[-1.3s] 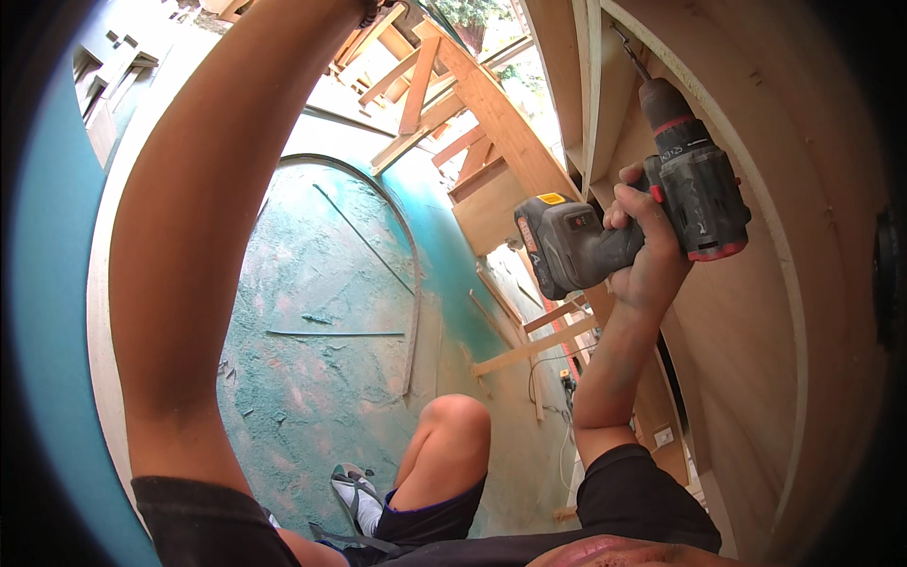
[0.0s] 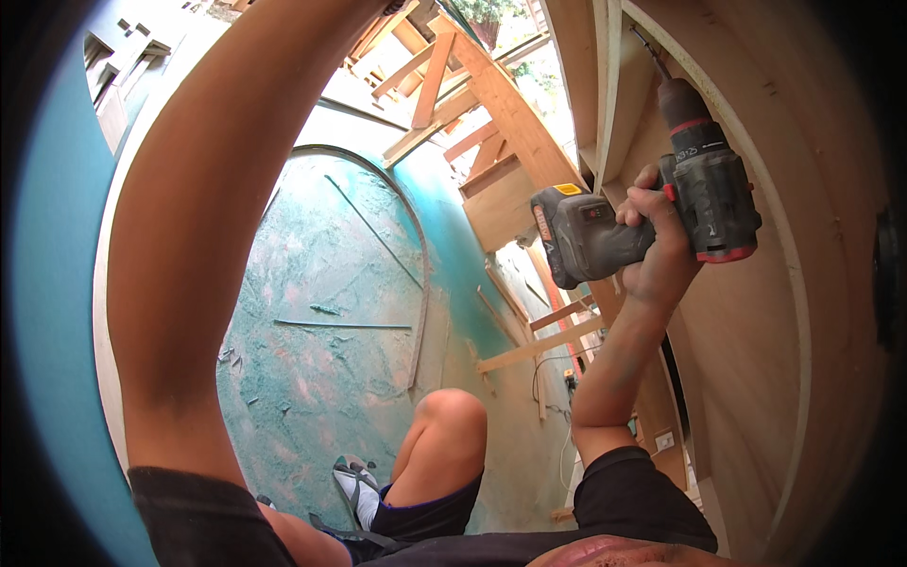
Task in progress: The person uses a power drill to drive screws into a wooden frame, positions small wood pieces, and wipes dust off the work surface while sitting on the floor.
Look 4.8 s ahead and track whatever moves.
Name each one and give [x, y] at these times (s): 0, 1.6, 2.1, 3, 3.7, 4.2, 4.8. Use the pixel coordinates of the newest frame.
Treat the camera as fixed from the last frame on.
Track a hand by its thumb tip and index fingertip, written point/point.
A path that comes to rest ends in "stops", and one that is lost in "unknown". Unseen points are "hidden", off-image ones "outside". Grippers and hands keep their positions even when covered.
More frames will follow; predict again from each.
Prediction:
gray and red cordless drill: [687, 206] [544, 274] [425, 407] [400, 397] [401, 395] [426, 385] [558, 320]
small dark screw: hidden hidden hidden [237, 354] [319, 329] [424, 328] [573, 244]
left hand: outside [309, 152]/[295, 156] [219, 354]/[222, 341] [239, 351]/[233, 354] [321, 326]/[313, 333] [426, 317]/[419, 322] [573, 248]/[574, 255]
right hand: [640, 190]/[659, 177] [528, 255]/[524, 233] [414, 410]/[416, 399] [392, 410]/[390, 399] [391, 387]/[386, 374] [419, 380]/[421, 369] [540, 314]/[541, 310]

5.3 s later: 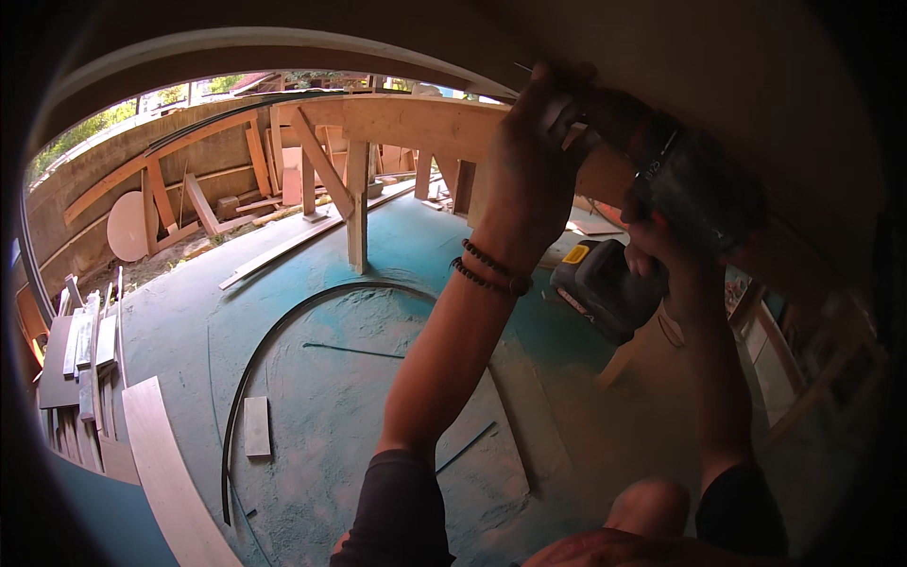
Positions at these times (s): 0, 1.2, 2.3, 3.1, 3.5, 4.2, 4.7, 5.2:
gray and red cordless drill: [673, 206] [656, 118] [639, 109] [606, 185] [674, 341] [617, 412] [624, 399] [663, 350]
small dark screw: hidden hidden hidden hidden hidden outside [497, 327] [567, 232]
left hand: [555, 90]/[578, 74] [510, 42]/[520, 47] [450, 49]/[432, 37] [436, 150]/[412, 117] [330, 525]/[323, 524] outside [489, 335]/[488, 322] [560, 227]/[575, 231]
right hand: [633, 234]/[633, 208] [628, 151]/[619, 124] [606, 146]/[596, 118] [590, 174]/[582, 157] [658, 344]/[649, 324] [605, 439]/[604, 408] [600, 421]/[608, 376] [617, 373]/[620, 350]

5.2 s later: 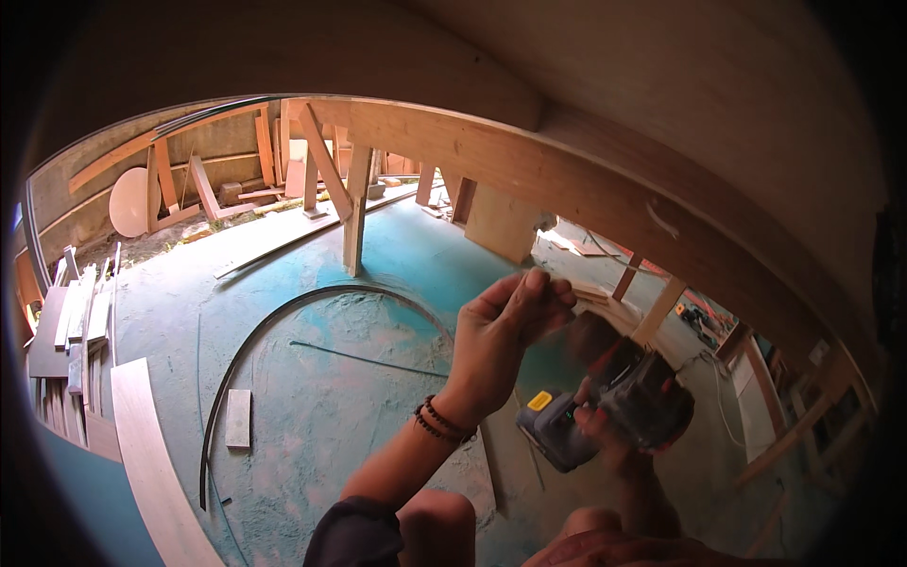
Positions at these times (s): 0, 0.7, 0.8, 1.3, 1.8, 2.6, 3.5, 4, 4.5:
gray and red cordless drill: [626, 397] [634, 217] [642, 213] [644, 195] [631, 182] [620, 168] [585, 418] [591, 431] [539, 431]
small dark screw: [540, 279] [477, 105] [482, 101] [484, 94] [475, 91] hidden hidden hidden hidden
small dark screw: hidden hidden hidden hidden hidden hidden hidden outside [314, 474]
left hand: [532, 275]/[550, 277] [523, 146]/[510, 97] [520, 141]/[502, 91] [487, 110]/[497, 79] [381, 129]/[335, 58] [377, 167]/[332, 71] [281, 535]/[276, 531] outside [322, 470]/[321, 469]
right hand: [578, 415]/[585, 392] [586, 259]/[588, 240] [596, 260]/[598, 241] [609, 241]/[609, 228] [602, 234]/[607, 228] [594, 219]/[592, 198] [570, 422]/[569, 399] [571, 439]/[572, 423] [524, 450]/[530, 409]

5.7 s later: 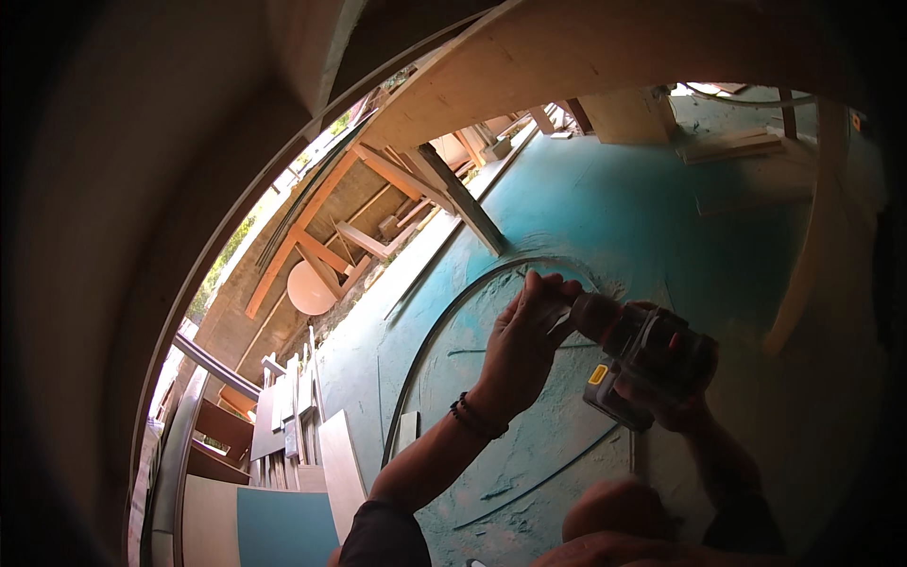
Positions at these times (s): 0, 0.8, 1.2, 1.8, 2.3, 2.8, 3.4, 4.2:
gray and red cordless drill: [652, 354] [520, 77] [495, 80] [509, 89] [515, 93] [521, 79] [523, 75] [531, 67]
left hand: [523, 277]/[554, 277] [378, 24]/[380, 1] [349, 30]/[354, 21] [403, 18]/outside [396, 22]/outside [407, 17]/outside [384, 24]/[378, 1] [346, 76]/[350, 70]
right hand: [627, 377]/[632, 321] [456, 44]/outside [440, 47]/[420, 31] [442, 52]/[429, 18] [458, 54]/[438, 17] [453, 40]/[435, 12] [448, 27]/[434, 4] [470, 37]/[460, 20]

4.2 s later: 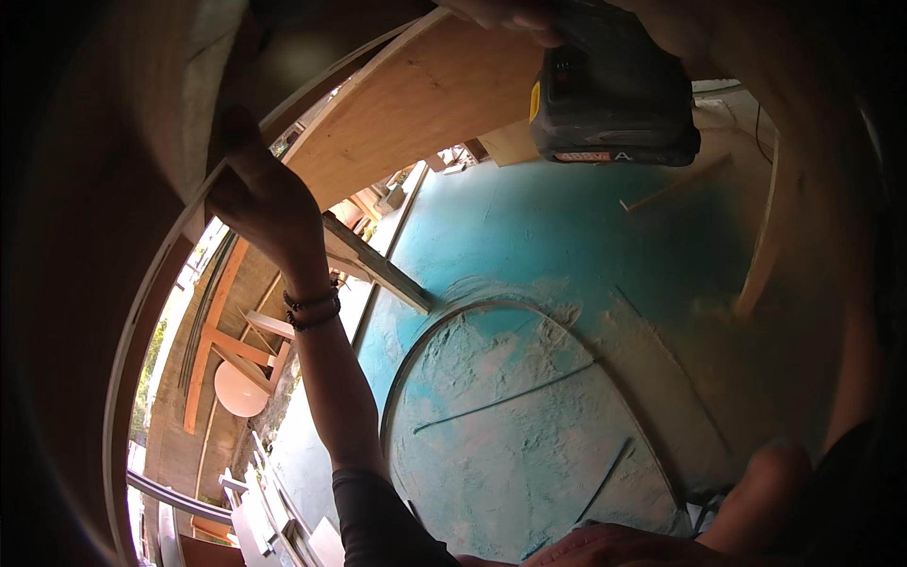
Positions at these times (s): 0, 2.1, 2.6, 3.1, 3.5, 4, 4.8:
gray and red cordless drill: [607, 71] hidden hidden hidden [684, 312] [642, 271] [612, 46]
small dark screw: hidden hidden outside [458, 555] [433, 394] [437, 291] hidden
left hand: [235, 128]/[239, 120] outside outside [464, 555]/[456, 553] [441, 416]/[428, 391] [432, 304]/[437, 271] [385, 28]/[389, 0]

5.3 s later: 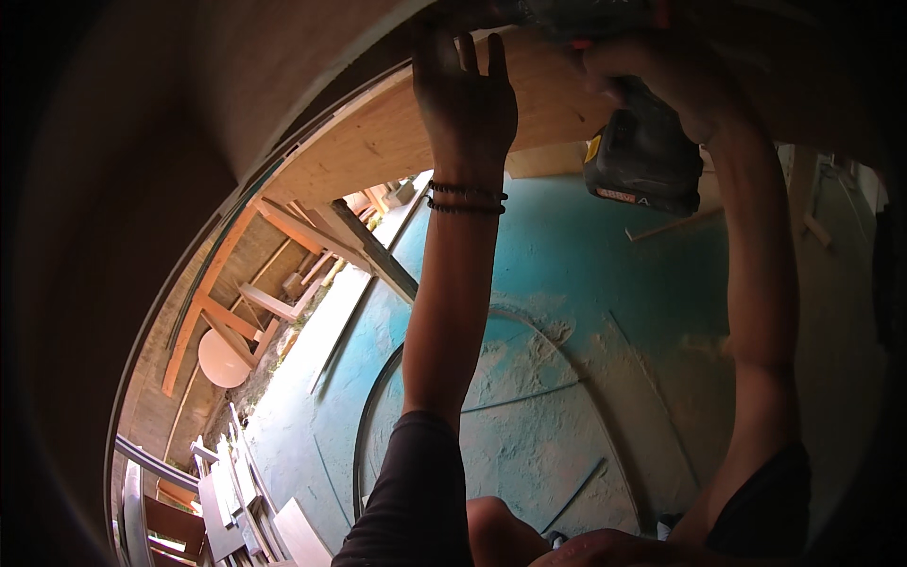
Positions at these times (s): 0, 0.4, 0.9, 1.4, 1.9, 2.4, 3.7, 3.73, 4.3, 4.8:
gray and red cordless drill: [631, 88] [633, 75] [648, 100] [633, 113] [628, 123] [636, 134] [530, 363] [527, 361] [432, 422] [252, 240]
left hand: [439, 32]/[440, 7] [440, 33]/[441, 12] [383, 72]/[392, 60] [362, 69]/[347, 60] [360, 67]/[348, 57] [354, 68]/[344, 53] [377, 537]/[366, 540] [379, 534]/[369, 537] [333, 485]/[323, 480] [346, 477]/[338, 478]
right hand: [584, 64]/[580, 18] [590, 61]/outside [587, 59]/[575, 27] [562, 54]/[531, 5] [547, 65]/[528, 32] [526, 75]/[514, 34] [507, 362]/[483, 316] [511, 367]/[490, 327] [439, 440]/[426, 403] [270, 250]/[234, 227]

